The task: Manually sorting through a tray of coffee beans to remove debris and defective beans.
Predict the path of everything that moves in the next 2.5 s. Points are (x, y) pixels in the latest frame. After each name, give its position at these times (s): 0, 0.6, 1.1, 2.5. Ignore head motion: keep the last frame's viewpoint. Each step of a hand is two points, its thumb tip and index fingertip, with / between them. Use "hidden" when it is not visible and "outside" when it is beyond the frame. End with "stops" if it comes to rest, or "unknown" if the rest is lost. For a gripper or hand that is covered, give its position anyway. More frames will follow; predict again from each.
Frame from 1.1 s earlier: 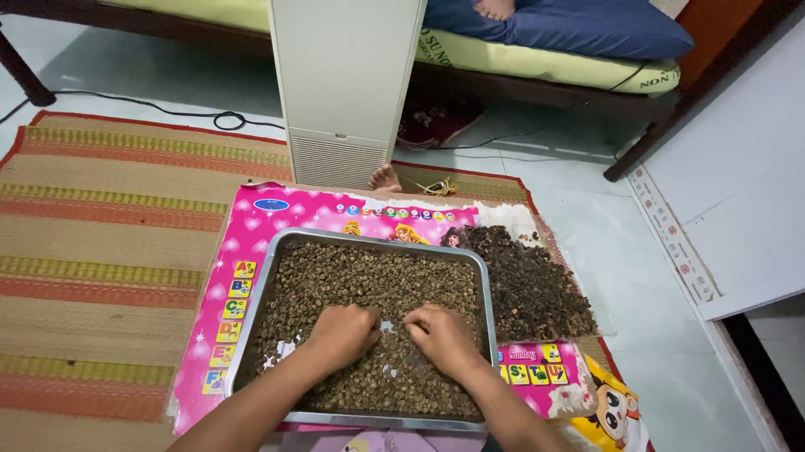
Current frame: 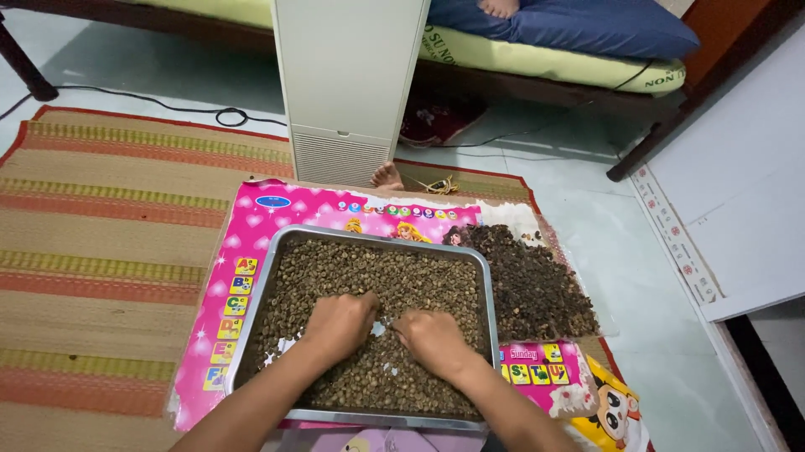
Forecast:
left hand: (371, 311)/(368, 308) (378, 308)/(369, 305) (373, 297)/(363, 294) (354, 280)/(383, 276)
right hand: (406, 332)/(403, 329) (410, 304)/(403, 301) (400, 321)/(398, 316) (372, 286)/(353, 291)

